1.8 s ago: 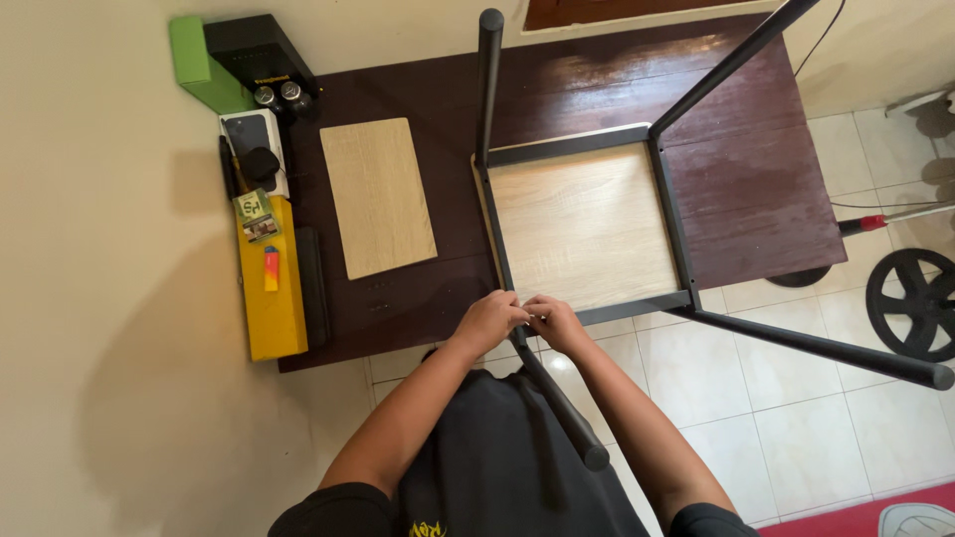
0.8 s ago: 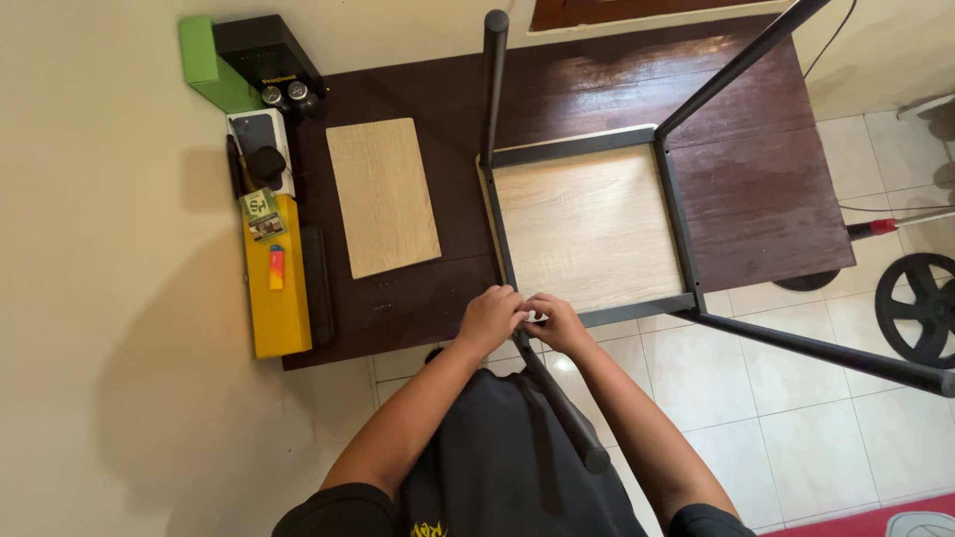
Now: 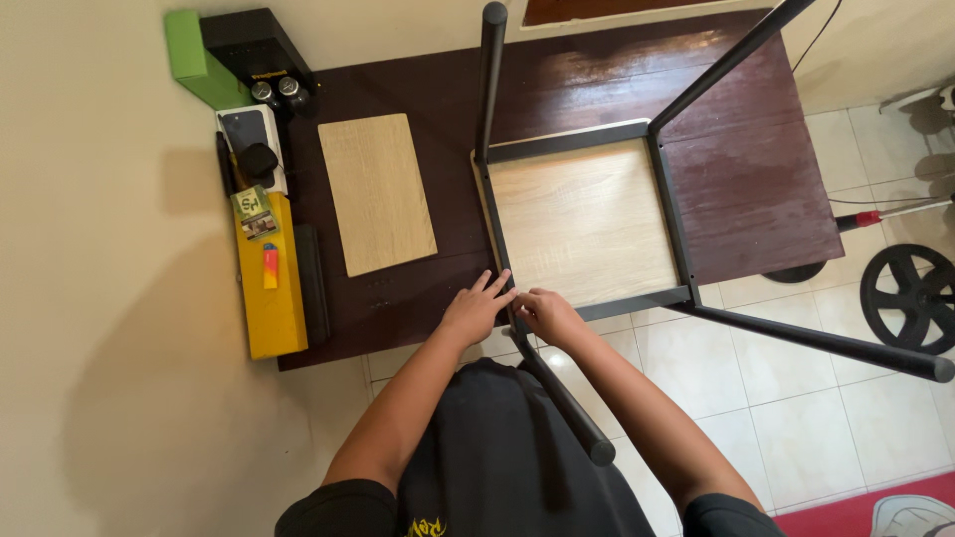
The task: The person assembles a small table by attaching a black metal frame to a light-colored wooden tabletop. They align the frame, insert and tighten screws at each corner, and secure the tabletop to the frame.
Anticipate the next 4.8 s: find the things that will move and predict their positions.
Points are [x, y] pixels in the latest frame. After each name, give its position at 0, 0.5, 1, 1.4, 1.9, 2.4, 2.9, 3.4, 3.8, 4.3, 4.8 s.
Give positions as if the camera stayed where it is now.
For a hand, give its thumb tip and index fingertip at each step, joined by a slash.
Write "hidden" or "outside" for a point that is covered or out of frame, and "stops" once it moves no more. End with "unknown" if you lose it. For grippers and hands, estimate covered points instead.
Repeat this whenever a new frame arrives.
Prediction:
left hand: [482, 310]/[514, 292] [485, 307]/[514, 290] [484, 304]/[516, 290] [486, 306]/[516, 290] [482, 306]/[517, 289] [478, 305]/[514, 289] [481, 306]/[514, 290] [476, 307]/[513, 289] [478, 308]/[511, 288] [493, 304]/[512, 286] [503, 302]/[511, 292]

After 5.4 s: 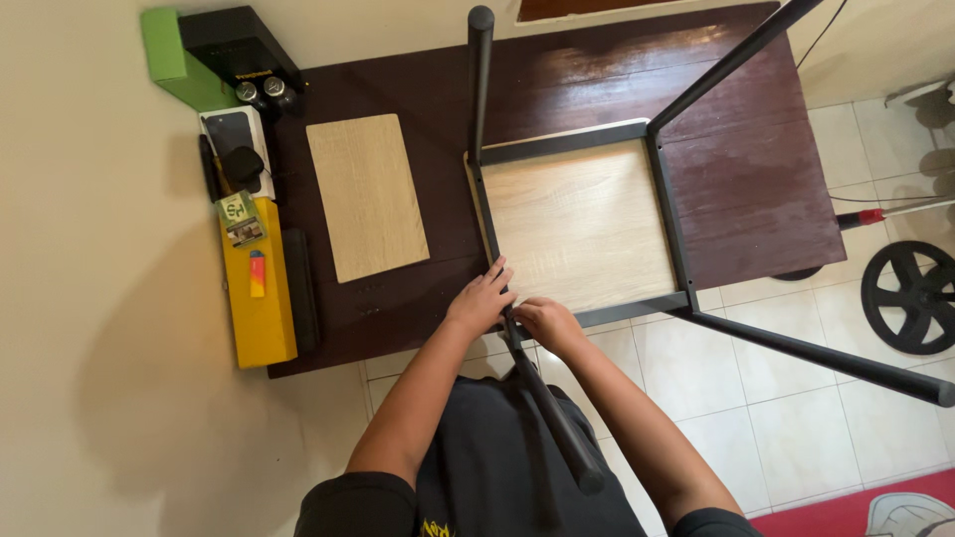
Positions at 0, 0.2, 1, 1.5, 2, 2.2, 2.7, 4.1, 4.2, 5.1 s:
small hex key: hidden hidden hidden hidden [509, 315] [501, 305] hidden hidden hidden [765, 403]
left hand: [500, 318]/[511, 297] [502, 322]/[515, 294] [503, 322]/[520, 282] [503, 325]/[511, 288] [503, 328]/[517, 283] [480, 324]/[486, 288] [341, 319]/[339, 307] [454, 322]/[450, 315] [445, 336]/[440, 331] [794, 417]/[789, 409]
right hand: [519, 319]/[515, 316] [520, 322]/[515, 318] [513, 326]/[516, 321] [509, 320]/[520, 326] [509, 324]/[513, 321] [502, 307]/[503, 305] [403, 306]/[401, 304] [539, 305]/[539, 310] [551, 322]/[553, 327] [762, 411]/[745, 400]

